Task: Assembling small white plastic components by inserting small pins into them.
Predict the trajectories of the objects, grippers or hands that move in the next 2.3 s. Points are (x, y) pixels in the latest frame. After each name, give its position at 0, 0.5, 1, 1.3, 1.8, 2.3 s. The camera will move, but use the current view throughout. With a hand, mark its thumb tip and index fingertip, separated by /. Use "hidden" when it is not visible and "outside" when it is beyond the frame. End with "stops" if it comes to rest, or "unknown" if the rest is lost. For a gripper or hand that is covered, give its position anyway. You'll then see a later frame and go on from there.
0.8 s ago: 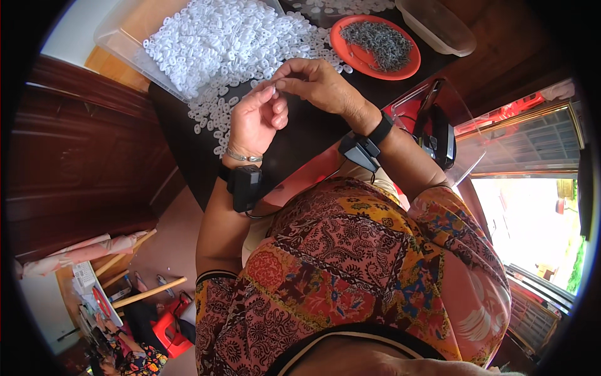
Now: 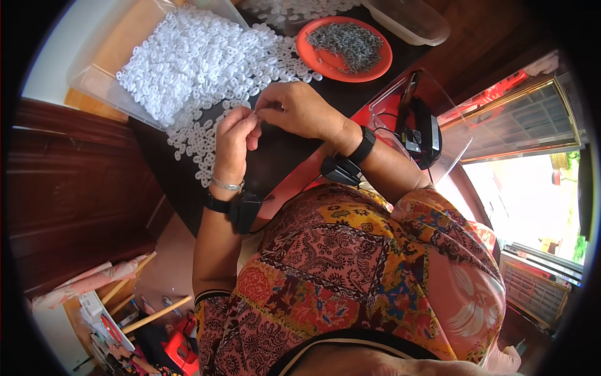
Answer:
pinch of small metal pins: hidden hidden hidden (354, 41) (356, 37) (343, 51)
right hand: (263, 114)/(263, 107) (343, 46)/(338, 44) (343, 48)/(343, 46) (349, 47)/(348, 42) (349, 46)/(350, 42) (328, 61)/(328, 54)

